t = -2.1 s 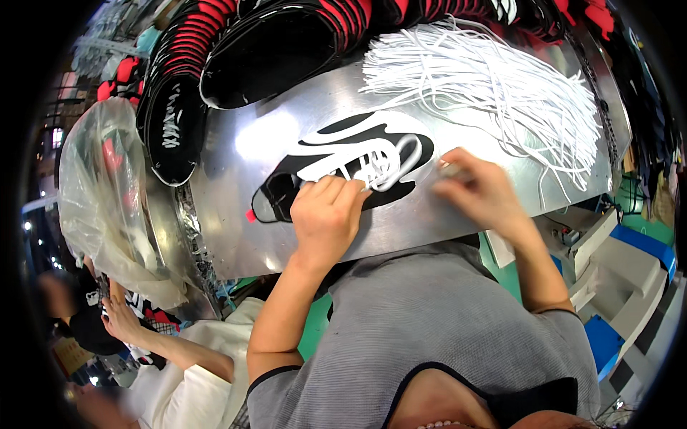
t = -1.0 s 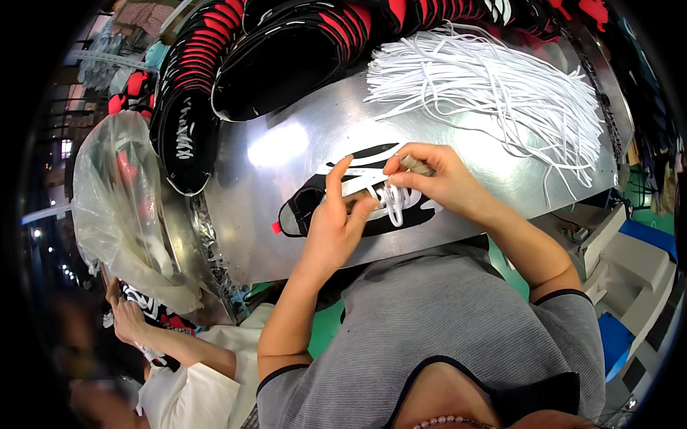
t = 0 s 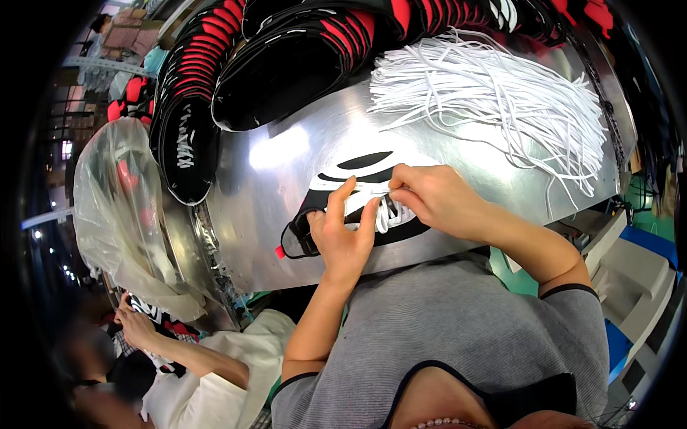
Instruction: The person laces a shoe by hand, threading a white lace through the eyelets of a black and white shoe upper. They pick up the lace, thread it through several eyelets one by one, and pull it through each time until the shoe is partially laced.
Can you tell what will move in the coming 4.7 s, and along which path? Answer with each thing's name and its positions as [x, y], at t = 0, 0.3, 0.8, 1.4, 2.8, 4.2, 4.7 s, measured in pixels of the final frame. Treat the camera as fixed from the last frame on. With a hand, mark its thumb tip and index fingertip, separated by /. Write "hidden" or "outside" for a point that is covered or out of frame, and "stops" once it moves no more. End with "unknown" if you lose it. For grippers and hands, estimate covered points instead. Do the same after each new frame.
black and white shoe upper with red heel tab: [363, 193] [371, 200] [367, 203] [366, 190] [369, 181] [370, 194] [213, 205]
white shoelace: [392, 211] [376, 214] [386, 204] [372, 196] [383, 175] [389, 185] hidden
small lacing hook tool: [393, 191] [401, 179] [414, 160] hidden [396, 206] [425, 157] hidden
left hand: [373, 202]/[354, 181] [370, 212]/[359, 183] [371, 218]/[359, 187] [345, 176]/[349, 168] [374, 207]/[363, 197] [333, 256]/[310, 244] [214, 217]/[203, 199]
right hand: [397, 196]/[399, 188] [383, 201]/[382, 187] [399, 164]/[397, 152] [386, 255]/[384, 253] [402, 210]/[408, 206] [409, 161]/[411, 146] [426, 96]/[435, 89]

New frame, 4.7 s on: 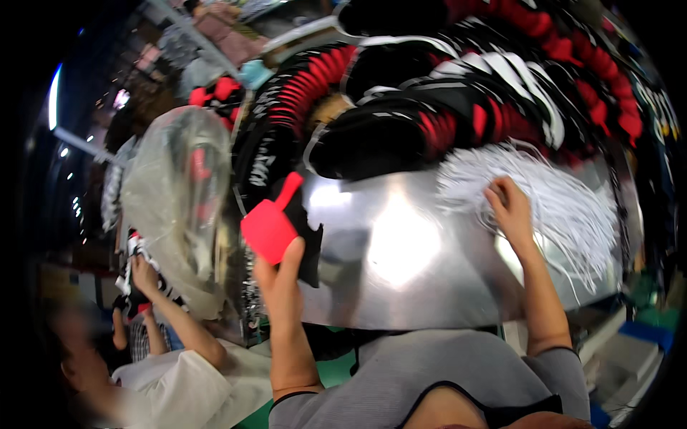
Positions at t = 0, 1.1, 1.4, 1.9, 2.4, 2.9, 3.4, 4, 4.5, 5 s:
black and white shoe upper with red heel tab: [284, 234] [268, 187] stops
black and white shoe upper with red heel tab: hidden [317, 211] [365, 248] [369, 258] [360, 241] [372, 256] [367, 264] [368, 265] [366, 267] [365, 236]
white shoelace: hidden [484, 245] [454, 248] [418, 259] [396, 257] [402, 267] [409, 285] [413, 280] [414, 286] [419, 272]
small lacing hook tool: hidden [530, 196] [487, 248] [448, 248] [413, 247] [421, 265] [427, 261] [434, 242] [439, 227] [443, 197]
left hand: [288, 244]/[277, 225] [293, 219]/[276, 212] [429, 280]/[420, 253] [384, 232]/[389, 254] [372, 235]/[392, 234] [390, 253]/[394, 246] [394, 267]/[397, 255] [392, 269]/[399, 257] [395, 278]/[399, 262] [385, 270]/[379, 255]
right hand: [477, 195]/[484, 191] [523, 203]/[515, 199] [471, 251]/[470, 250] [415, 238]/[416, 241] [397, 247]/[396, 249] [404, 269]/[409, 269] [415, 266]/[415, 259] [414, 260]/[418, 253] [413, 248]/[424, 216] [422, 206]/[430, 196]

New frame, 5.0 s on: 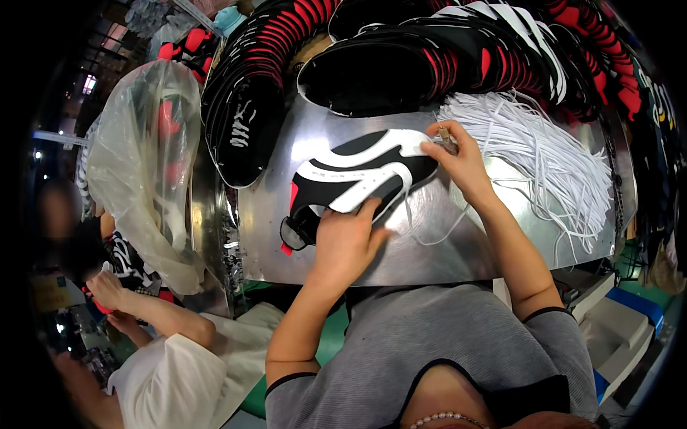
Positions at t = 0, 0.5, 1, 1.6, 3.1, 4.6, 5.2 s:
black and white shoe upper with red heel tab: [360, 180] [364, 154] [361, 146] [381, 215] [384, 205] [413, 196] [441, 195]
white shoelace: [421, 220] [387, 175] [407, 218] [419, 209] [431, 217] [424, 220] [464, 218]
small lacing hook tool: [445, 138] [413, 190] [475, 270] [420, 170] hidden [489, 194] [474, 188]
left hand: [383, 218]/[376, 201] [369, 191]/[366, 179] [358, 200]/[347, 177] [408, 210]/[396, 205] [397, 224]/[397, 217] [340, 184]/[339, 182] [410, 201]/[411, 196]
right hand: [423, 146]/[430, 138] [394, 198]/[397, 196] [459, 274]/[459, 272] [405, 181]/[405, 174] [471, 216]/[477, 198] [469, 194]/[482, 187] [487, 195]/[501, 182]

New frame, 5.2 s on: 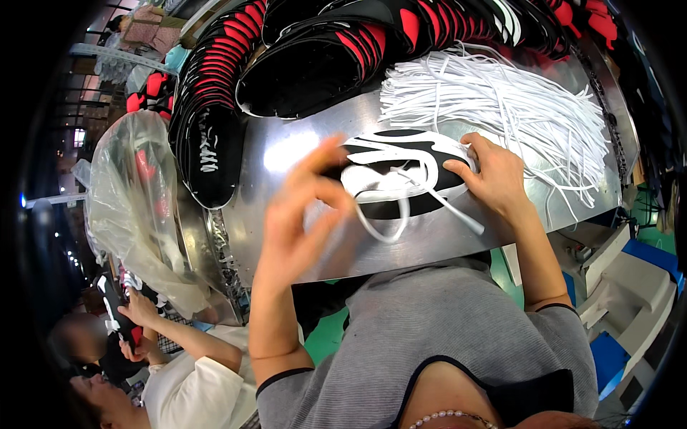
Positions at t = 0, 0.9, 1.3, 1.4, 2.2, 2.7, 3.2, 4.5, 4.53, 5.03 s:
black and white shoe upper with red heel tab: [399, 174] [368, 181] [378, 180] [377, 181] [380, 186] [379, 193] [381, 191] [383, 175] stops
white shoelace: [403, 198] [396, 185] [398, 190] [399, 188] [410, 209] [412, 198] [414, 201] [405, 180] [405, 179] [403, 187]
small lacing hook tool: [430, 160] [407, 157] [401, 159] hidden hidden hidden hidden [413, 207] [413, 207] [407, 207]
left hand: [338, 193]/[337, 188] [365, 153]/[372, 175] [381, 161]/[375, 159] [378, 164]/[371, 159] [383, 177]/[385, 182] [387, 182]/[382, 174] [389, 180]/[387, 169] [385, 201]/[372, 195] [385, 201]/[371, 195] [391, 203]/[381, 195]
right hand: [448, 164]/[465, 146] [387, 163]/[394, 146] [388, 163]/[399, 150] [394, 163]/[402, 154] [388, 171]/[392, 167] [390, 151]/[392, 151] [390, 145]/[394, 145] [416, 212]/[417, 205] [416, 211]/[416, 205] [411, 204]/[415, 199]

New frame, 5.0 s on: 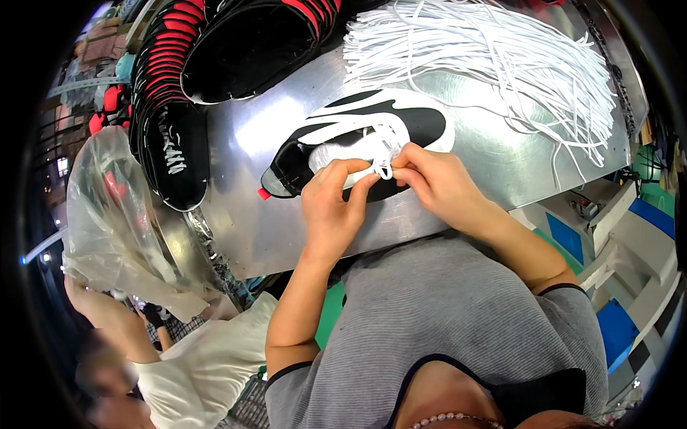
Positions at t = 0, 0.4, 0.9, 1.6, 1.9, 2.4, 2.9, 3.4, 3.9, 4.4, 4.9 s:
black and white shoe upper with red heel tab: [360, 143] [345, 147] [343, 153] [362, 161] [354, 167] [385, 184] [372, 191] [373, 188] [368, 187] [365, 182] [365, 182]
white shoelace: [384, 153] [364, 155] [365, 159] [392, 189] [393, 198] [415, 190] [403, 201] [401, 198] [403, 198] [397, 192] [404, 185]
small lacing hook tool: [392, 177] [387, 178] [380, 179] [403, 185] [385, 182] [427, 77] [401, 165] [410, 161] [401, 171] [389, 169] [414, 151]
left hand: [372, 174]/[360, 166] [369, 176]/[359, 173] [366, 191]/[357, 175] [375, 208]/[380, 199] [371, 208]/[374, 204] [394, 228]/[396, 224] [376, 182]/[350, 156] [383, 176]/[358, 156] [382, 188]/[359, 160] [377, 183]/[351, 154] [379, 178]/[352, 153]
right hand: [397, 172]/[400, 166] [380, 167]/[384, 156] [383, 173]/[386, 166] [397, 194]/[390, 182] [392, 190]/[387, 179] [411, 86]/[412, 75] [387, 170]/[380, 159] [390, 167]/[388, 159] [408, 178]/[410, 169] [400, 177]/[400, 168] [406, 162]/[406, 154]

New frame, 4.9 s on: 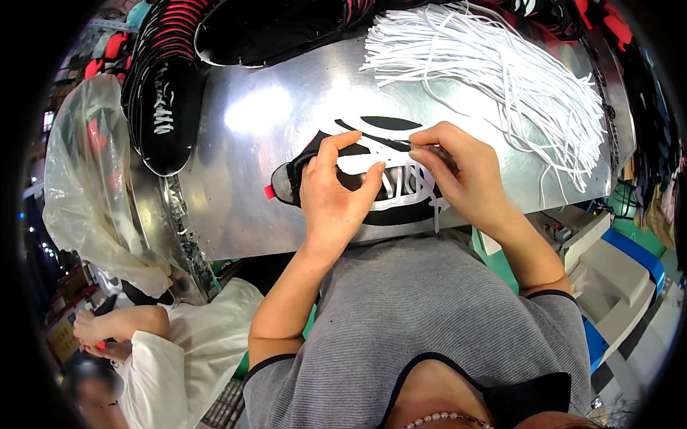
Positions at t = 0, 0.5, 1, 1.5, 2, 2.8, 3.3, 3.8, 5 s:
black and white shoe upper with red heel tab: [365, 172] [366, 175] [366, 172] [363, 172] [363, 171] [372, 149] [365, 139] [369, 132] [349, 119]
white shoelace: [404, 180] [401, 184] [399, 187] [394, 185] [395, 184] [394, 152] [393, 130] [407, 120] [386, 148]
small lacing hook tool: [423, 147] [410, 154] [396, 160] [393, 161] [390, 162] [416, 117] [442, 138] [474, 133] hidden
left hand: [380, 169]/[357, 140] [385, 163]/[358, 145] [381, 174]/[361, 145] [368, 167]/[355, 140] [369, 170]/[355, 138] [361, 161]/[366, 137] [386, 171]/[379, 150] [389, 150]/[379, 132] [364, 156]/[360, 141]
right hand: [413, 156]/[414, 148] [401, 170]/[402, 163] [407, 168]/[406, 157] [402, 170]/[402, 162] [402, 169]/[405, 163] [418, 126]/[421, 121] [435, 139]/[441, 130] [454, 139]/[463, 128] [404, 229]/[398, 223]

